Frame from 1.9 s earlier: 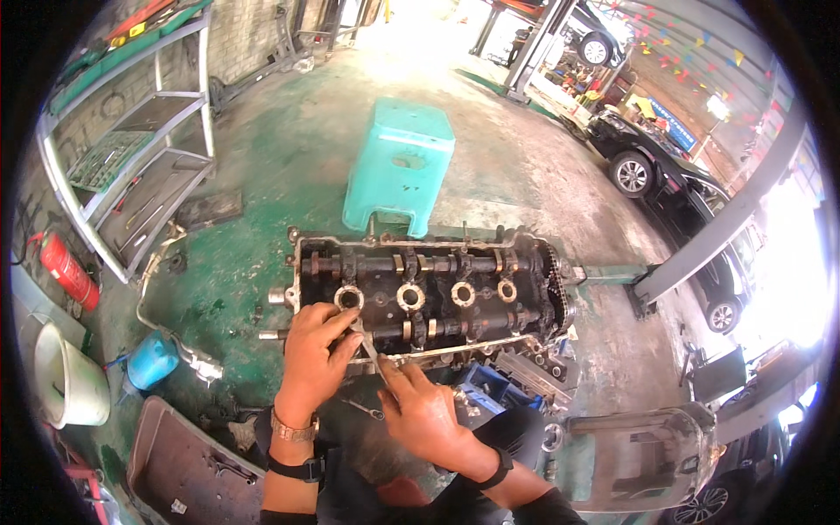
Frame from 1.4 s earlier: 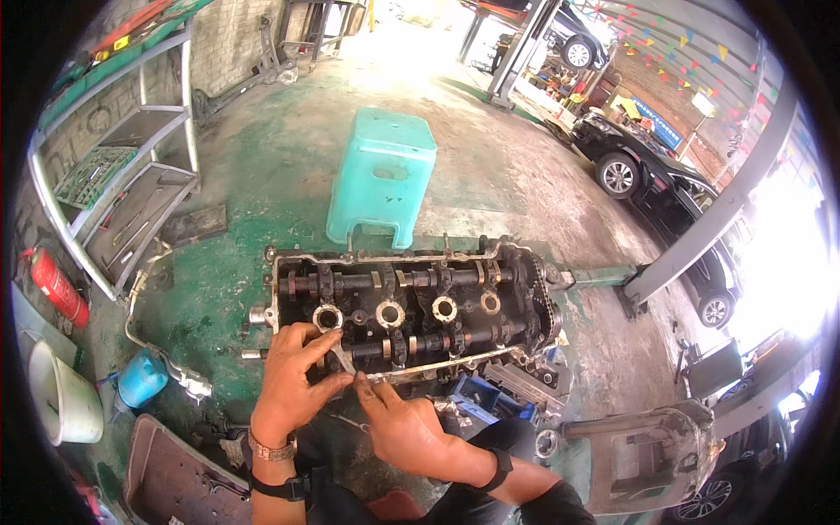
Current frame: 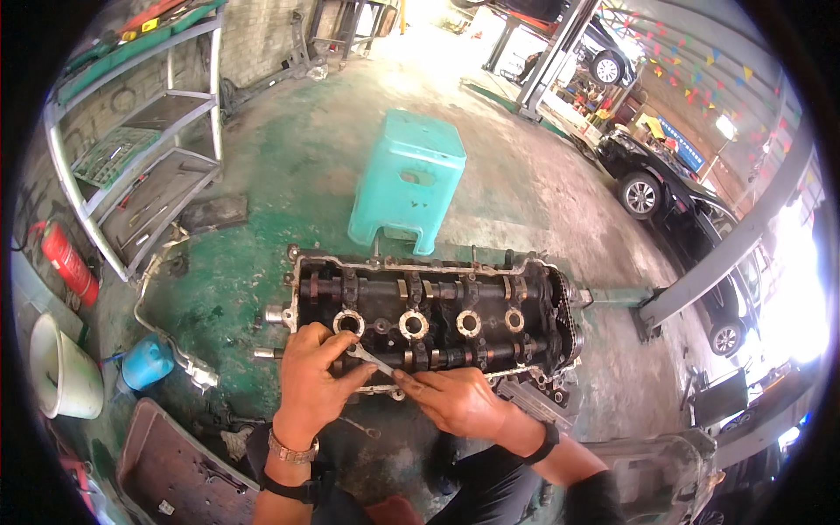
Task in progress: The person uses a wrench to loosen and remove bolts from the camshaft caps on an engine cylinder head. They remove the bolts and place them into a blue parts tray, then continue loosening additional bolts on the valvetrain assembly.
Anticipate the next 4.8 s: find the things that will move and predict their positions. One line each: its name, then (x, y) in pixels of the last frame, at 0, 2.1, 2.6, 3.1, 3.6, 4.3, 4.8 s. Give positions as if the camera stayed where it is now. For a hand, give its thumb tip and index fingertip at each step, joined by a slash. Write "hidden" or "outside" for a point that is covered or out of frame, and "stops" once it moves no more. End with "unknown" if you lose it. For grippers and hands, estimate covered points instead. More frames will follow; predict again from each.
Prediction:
silver combination wrench: (394, 374) (353, 294) (429, 327) (474, 389) (415, 387) (391, 403) (409, 380)
left hand: (372, 372)/(354, 342) (364, 354)/(355, 348) (366, 360)/(359, 337) (352, 357)/(354, 338) (340, 358)/(349, 340) stops
right hand: (420, 401)/(397, 373) (325, 248)/(319, 217) (467, 284)/(452, 273) (518, 380)/(508, 380) (447, 408)/(438, 396) (406, 434)/(400, 415) (434, 399)/(420, 387)

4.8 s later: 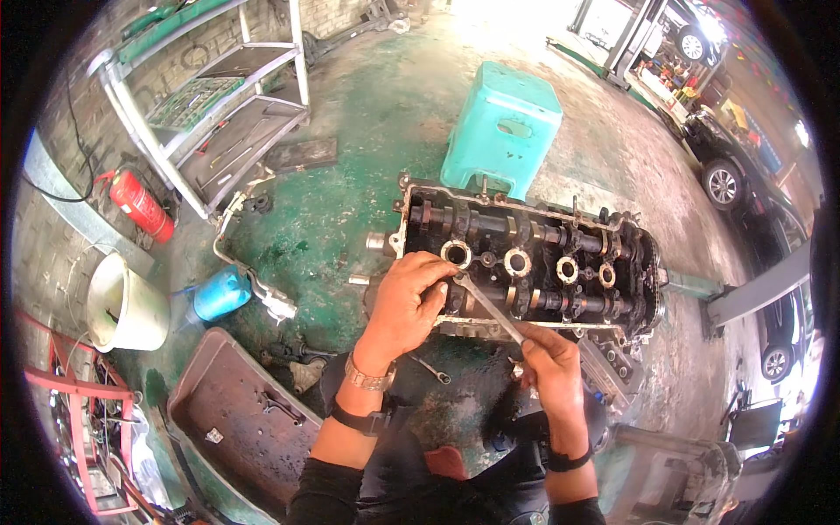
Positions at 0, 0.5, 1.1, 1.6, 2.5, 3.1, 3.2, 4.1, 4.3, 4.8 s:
silver combination wrench: (501, 320) (516, 279) (509, 348) (469, 365) (500, 331) (526, 362) (522, 361) (501, 359) (532, 361) (526, 351)
left hand: (443, 288)/(452, 270) (443, 288)/(448, 274) (445, 300)/(447, 275) (444, 298)/(446, 274) (442, 295)/(445, 273) (447, 311)/(449, 269) stops
right hand: (523, 341)/(510, 328) (552, 273)/(542, 266) (532, 365)/(527, 350) (474, 390)/(468, 377) (516, 342)/(509, 335) (532, 381)/(527, 370) (527, 381)/(522, 369) (494, 376)/(483, 361) (534, 371)/(526, 363) (532, 365)/(523, 354)

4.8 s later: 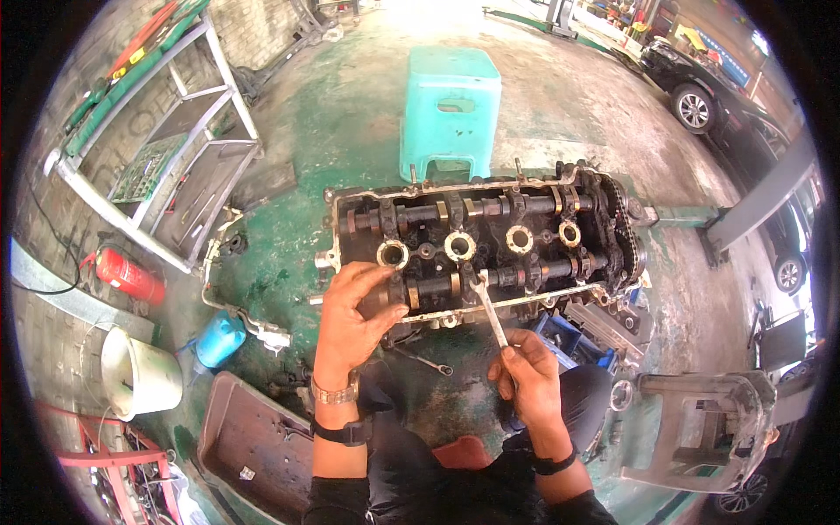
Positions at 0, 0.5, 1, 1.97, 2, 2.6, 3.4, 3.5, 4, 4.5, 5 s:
silver combination wrench: (499, 333) (493, 324) (515, 299) (531, 339) (530, 339) (534, 335) (530, 339) (527, 338) (515, 339) (527, 349) (553, 331)
left hand: (405, 311)/(391, 271) (407, 310)/(394, 272) (407, 310)/(394, 272) (401, 310)/(388, 272) (401, 310)/(388, 273) (402, 310)/(389, 271) (401, 312)/(382, 272) (418, 311)/(396, 270) (523, 309)/(509, 249) (521, 301)/(514, 251) (532, 308)/(514, 250)
right hand: (508, 347)/(497, 337) (499, 343)/(491, 307) (528, 312)/(513, 294) (528, 356)/(530, 330) (526, 356)/(529, 330) (528, 346)/(522, 324) (527, 346)/(511, 329) (525, 345)/(507, 330) (516, 342)/(495, 335) (517, 381)/(509, 368) (566, 340)/(551, 336)

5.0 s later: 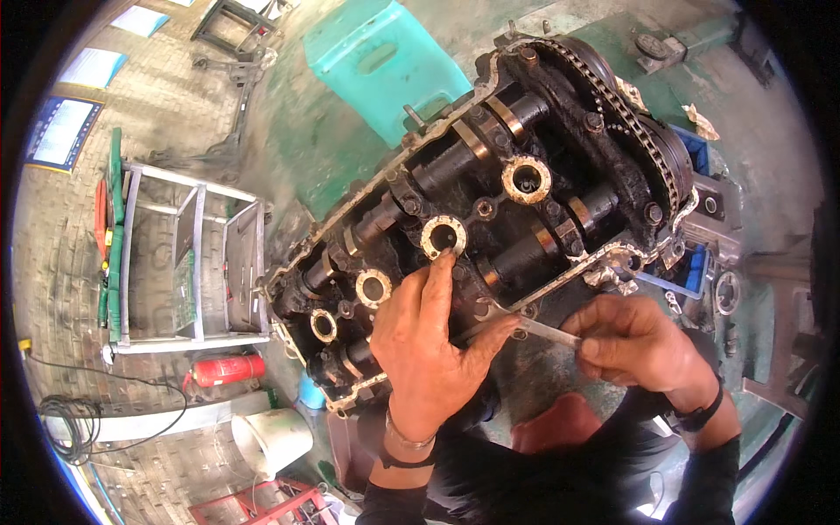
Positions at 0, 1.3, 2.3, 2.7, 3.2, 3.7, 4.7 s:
silver combination wrench: (559, 337) (576, 334) (542, 357) (586, 311) (618, 293) (571, 332) (556, 344)
left hand: (517, 315)/(451, 250) (519, 320)/(463, 250) stops
right hand: (578, 350)/(560, 342) (587, 354)/(573, 339) (540, 373)/(521, 365) (607, 314)/(599, 300) (627, 306)/(616, 298) (573, 351)/(566, 350) (560, 353)/(541, 360)

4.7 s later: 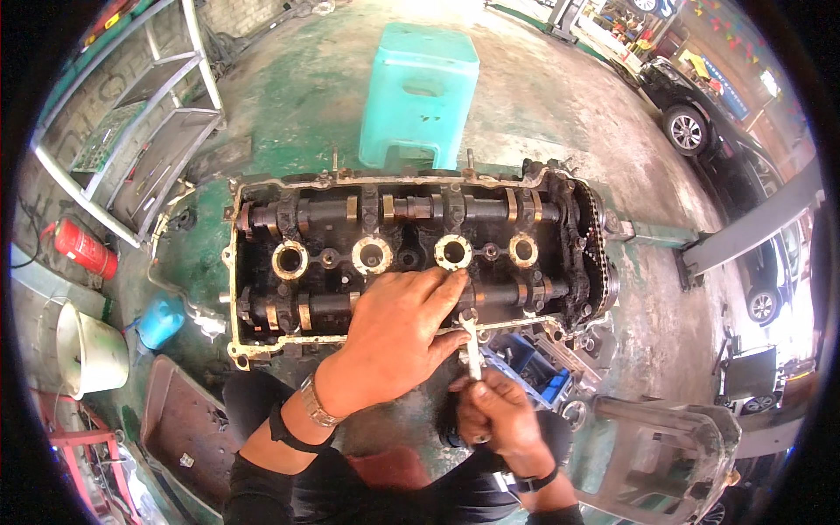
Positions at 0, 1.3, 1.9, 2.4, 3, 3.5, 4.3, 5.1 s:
silver combination wrench: (475, 375) (483, 376) (451, 381) (443, 383) (487, 366) (515, 358) (453, 384) (446, 383)
left hand: (462, 340)/(462, 273) (468, 338)/(462, 271) (464, 334)/(461, 274) (463, 330)/(461, 274) (461, 329)/(460, 273) (464, 329)/(463, 271) (457, 327)/(459, 272) (446, 321)/(459, 274)
right hand: (478, 383)/(455, 385) (484, 386)/(474, 392) (442, 390)/(435, 389) (434, 383)/(418, 375) (493, 380)/(472, 382) (520, 364)/(507, 373) (449, 390)/(437, 391) (436, 394)/(421, 388)

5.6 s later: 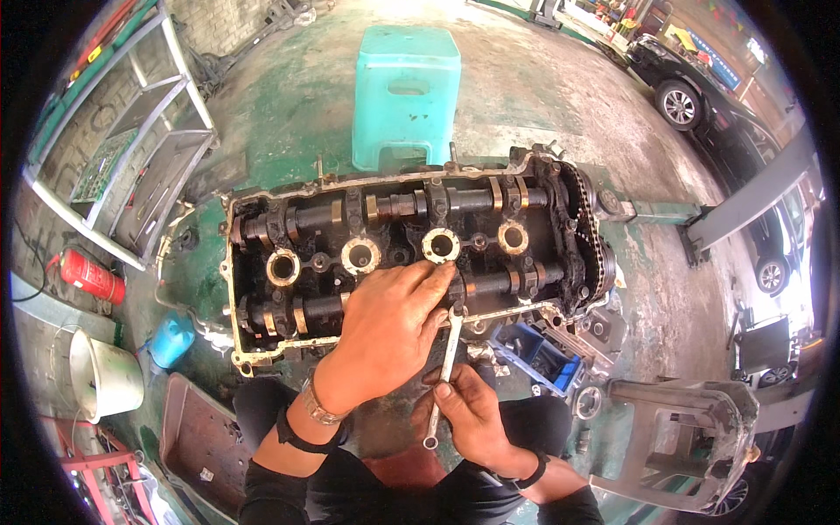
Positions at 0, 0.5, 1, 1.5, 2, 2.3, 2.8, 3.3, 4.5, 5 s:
silver combination wrench: (444, 378) (429, 373) (442, 375) (507, 340) (511, 349) (470, 363) (437, 368) (454, 369) (455, 365) (413, 366)
left hand: (441, 317)/(451, 266) (442, 314)/(449, 266) (447, 317)/(448, 267) (447, 321)/(449, 262) (446, 314)/(447, 262) (435, 310)/(444, 264) (428, 302)/(439, 265) (429, 319)/(441, 264) (423, 308)/(434, 259) (418, 302)/(427, 261)
right hand: (436, 385)/(424, 381) (421, 372)/(409, 370) (433, 381)/(408, 382) (518, 346)/(507, 352) (521, 357)/(510, 369) (473, 376)/(464, 386) (429, 377)/(420, 389) (452, 378)/(434, 388) (459, 378)/(451, 391) (401, 376)/(389, 383)

